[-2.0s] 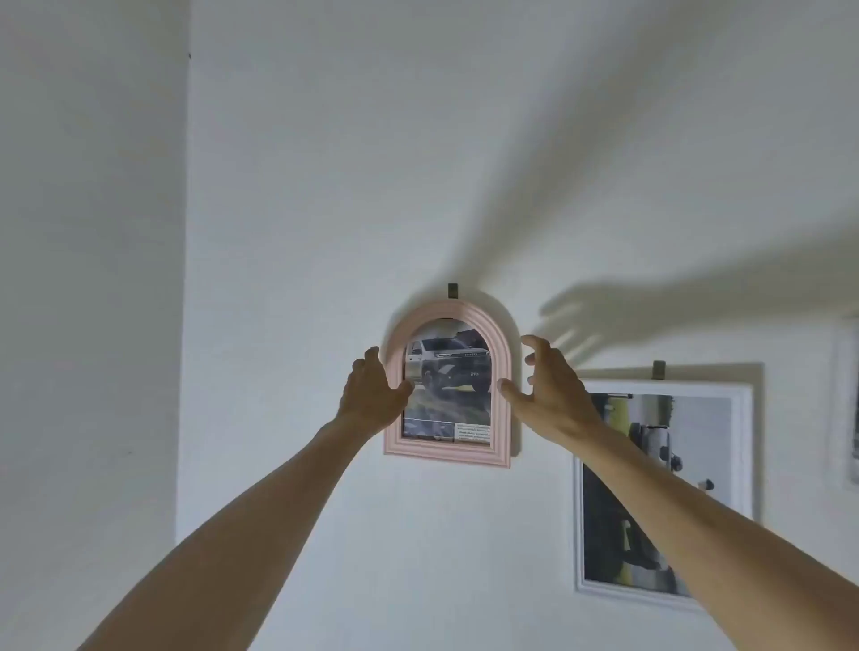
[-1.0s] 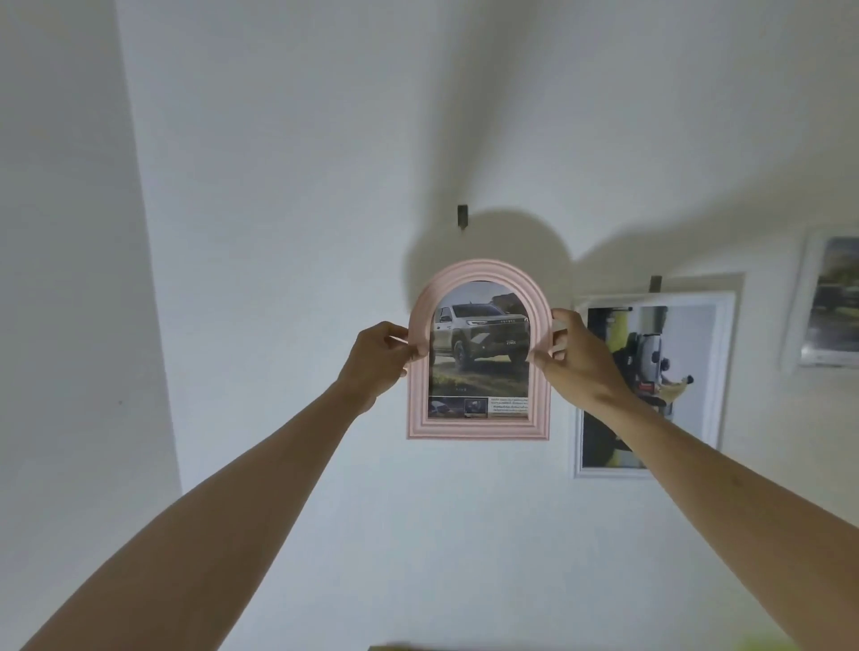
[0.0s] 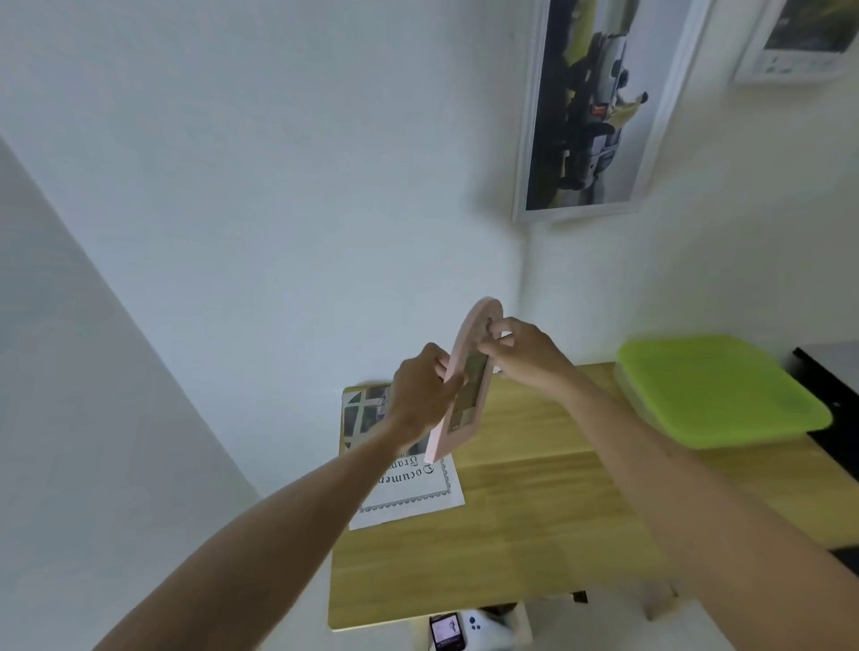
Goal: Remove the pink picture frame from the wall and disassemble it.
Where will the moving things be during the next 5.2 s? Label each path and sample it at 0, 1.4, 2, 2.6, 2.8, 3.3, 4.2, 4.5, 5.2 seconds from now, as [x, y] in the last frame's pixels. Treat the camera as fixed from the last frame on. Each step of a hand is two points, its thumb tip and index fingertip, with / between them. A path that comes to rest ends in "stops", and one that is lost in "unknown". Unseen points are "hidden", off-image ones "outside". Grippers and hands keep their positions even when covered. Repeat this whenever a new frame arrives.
pink arched picture frame: [466, 381] [492, 413] [501, 431] [517, 441] [518, 452] [510, 414] [501, 431] [497, 445] [511, 446]
brown arched backing board: hidden [494, 412] [503, 430] [526, 443] [527, 455] [515, 409] [576, 411] [593, 427] [606, 421]
arched print of white truck and dashboard: [470, 383] hidden hidden hidden hidden hidden [502, 430] [498, 443] [512, 445]
left hand: [464, 373]/[451, 370] [448, 414]/[438, 374] [463, 425]/[458, 387] [483, 434]/[475, 399] [484, 440]/[473, 409] [475, 420]/[453, 400] [474, 447]/[453, 412] [468, 457]/[445, 422] [481, 457]/[461, 424]
right hand: [478, 339]/[486, 331] [516, 360]/[501, 334] [513, 372]/[500, 358] [529, 366]/[543, 376] [539, 376]/[547, 384] [559, 402]/[555, 401] [628, 413]/[616, 390] [640, 431]/[629, 415] [607, 432]/[607, 411]

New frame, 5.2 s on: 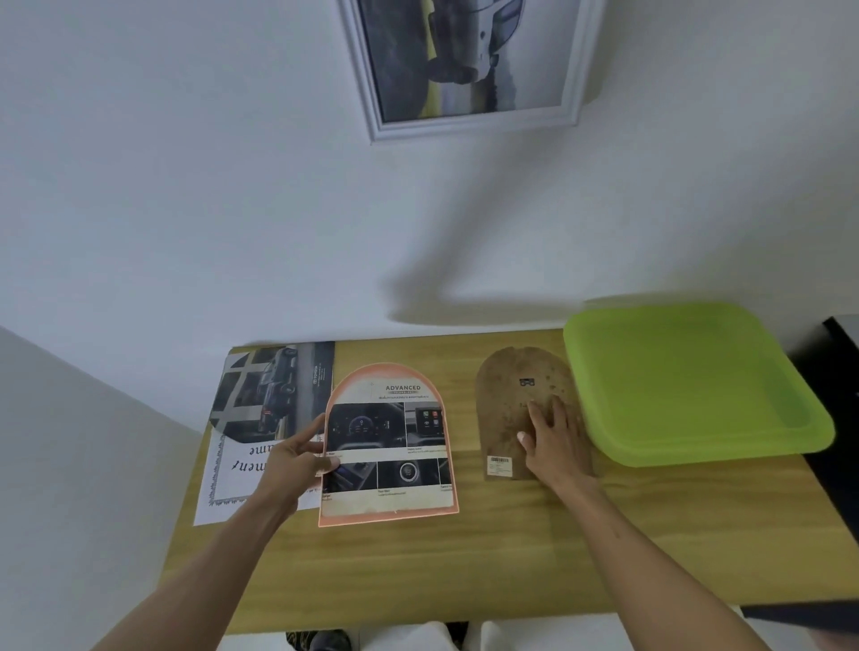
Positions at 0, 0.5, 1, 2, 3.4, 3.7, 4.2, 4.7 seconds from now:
arched print of white truck and dashboard: [388, 447] [396, 444] [394, 445] [400, 452] [722, 574] [739, 565] [756, 569] [795, 599]
left hand: [336, 466]/[328, 417] [340, 465]/[345, 430] [378, 466]/[343, 447] [361, 463]/[351, 462] [639, 576]/[621, 517] [661, 566]/[626, 504] [676, 573]/[646, 523] [593, 538]/[559, 499]
right hand: [524, 431]/[534, 401] [452, 452]/[450, 423] [428, 458]/[447, 432] [439, 469]/[438, 443] [736, 568]/[730, 522] [725, 544]/[722, 503] [725, 552]/[720, 514] [639, 532]/[630, 501]

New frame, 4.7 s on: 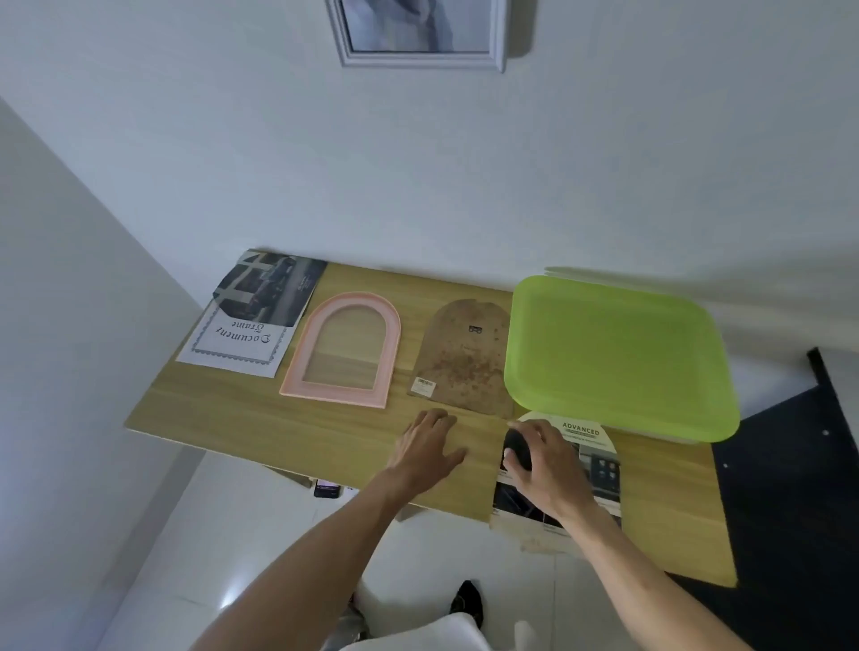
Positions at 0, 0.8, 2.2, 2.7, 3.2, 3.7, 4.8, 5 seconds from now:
arched print of white truck and dashboard: [561, 483] [530, 452] stops
arched print of dark truck: [268, 287] [268, 287] [258, 274] [264, 247] [323, 283] [347, 350] stops
left hand: [466, 447]/[454, 414] [275, 328]/[269, 315] [231, 295]/[231, 293] [224, 239]/[211, 225] [262, 283]/[270, 260] [292, 343]/[300, 320] [310, 347]/[312, 328] [309, 337]/[306, 316]
right hand: [508, 453]/[513, 431] [309, 337]/[321, 318] [255, 304]/[246, 289] [288, 237]/[278, 222] [351, 282]/[358, 262] [373, 348]/[388, 331] [376, 350]/[387, 336] [377, 346]/[394, 327]

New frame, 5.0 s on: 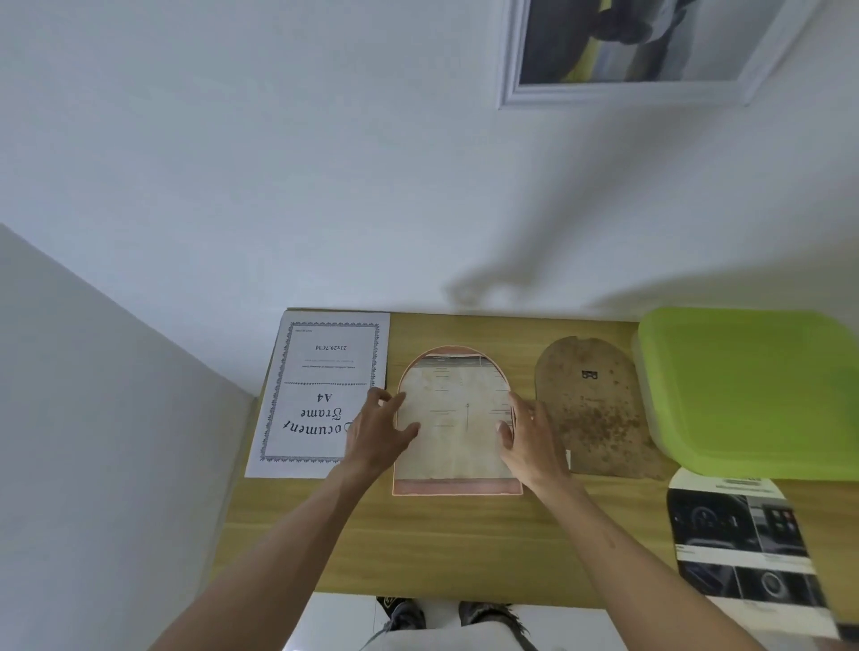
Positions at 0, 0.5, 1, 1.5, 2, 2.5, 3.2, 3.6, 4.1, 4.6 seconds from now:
brown arched backing board: [596, 408] [596, 408] [596, 408] [598, 402] [530, 406] [473, 412] [461, 426] stops
left hand: [418, 424]/[402, 395] [563, 447]/[559, 417] [568, 434]/[550, 416] [558, 415]/[554, 392] [481, 422]/[481, 395] [425, 437]/[431, 419] [411, 442]/[410, 437] [411, 444]/[403, 436] [418, 448]/[438, 359] [419, 446]/[438, 359]
right hand: [503, 422]/[511, 393] [600, 446]/[621, 418] [609, 451]/[626, 424] [612, 445]/[629, 419] [567, 433]/[585, 399] [508, 434]/[529, 397] [493, 449]/[519, 418] [493, 451]/[519, 418] [491, 455]/[467, 361] [492, 454]/[466, 361]

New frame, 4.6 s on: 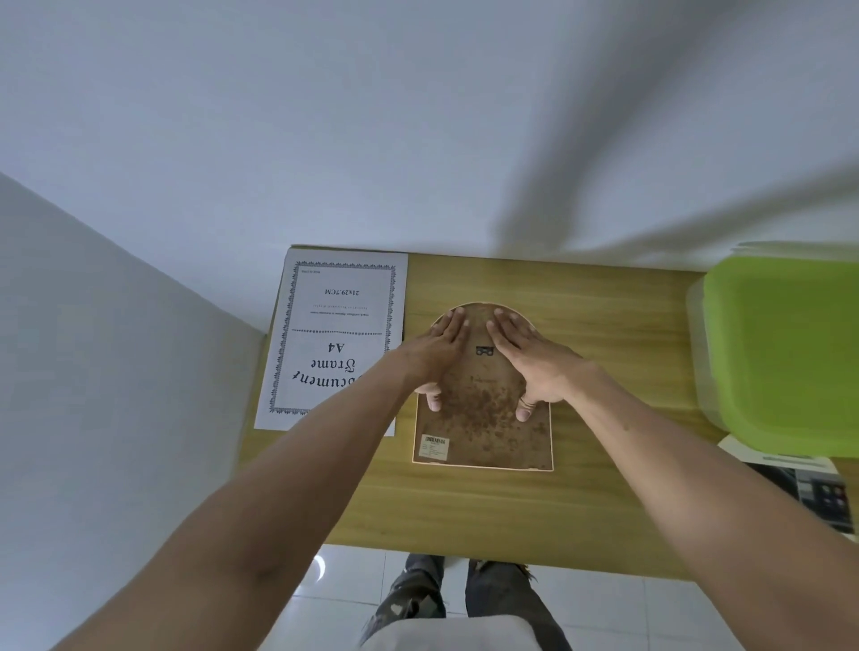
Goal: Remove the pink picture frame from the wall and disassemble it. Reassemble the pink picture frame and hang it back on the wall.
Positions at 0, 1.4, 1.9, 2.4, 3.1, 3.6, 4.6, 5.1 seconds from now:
pink arched picture frame: [483, 389] [523, 359] [571, 401] [554, 197] hidden hidden hidden hidden
brown arched backing board: [483, 389] [524, 354] hidden hidden hidden hidden hidden hidden
left hand: [438, 406]/[461, 311] [450, 393]/[441, 356] [561, 535]/[555, 493] unknown
right hand: [517, 417]/[493, 314] [576, 393]/[622, 333] [598, 434]/[643, 345] unknown

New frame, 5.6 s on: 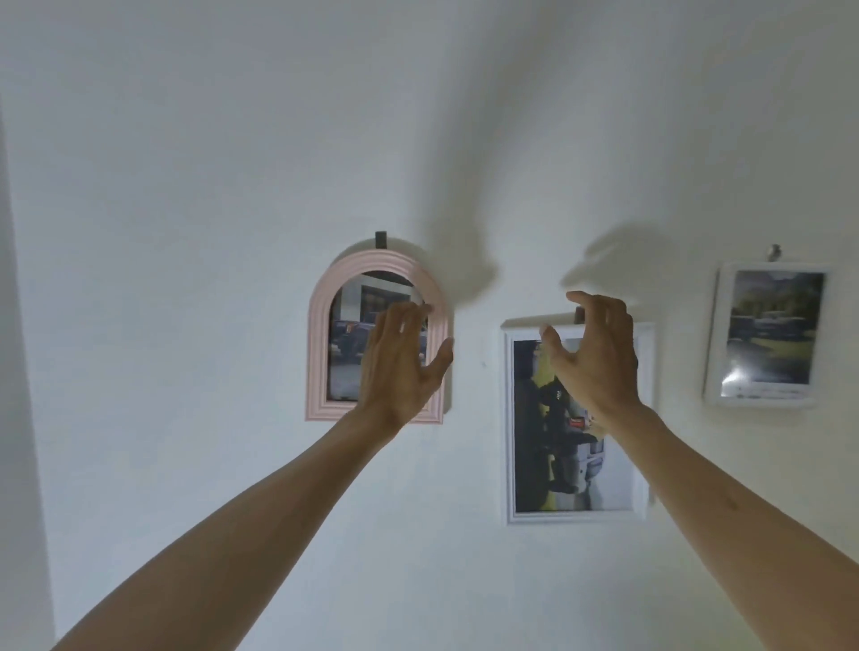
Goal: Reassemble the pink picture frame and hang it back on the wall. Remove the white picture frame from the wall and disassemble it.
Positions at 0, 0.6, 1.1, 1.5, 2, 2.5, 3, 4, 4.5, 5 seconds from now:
white rectangular picture frame: [577, 424] [580, 423] [582, 422] [569, 483] outside outside outside outside outside outside
left hand: [450, 343]/[430, 314] [525, 401]/[494, 387] [526, 405]/[506, 388] [512, 464]/[499, 442] outside outside outside outside outside outside
right hand: [546, 329]/[572, 296] [638, 411]/[664, 368] [654, 406]/[665, 369] [642, 460]/[647, 420] outside/[590, 620] outside outside outside outside outside

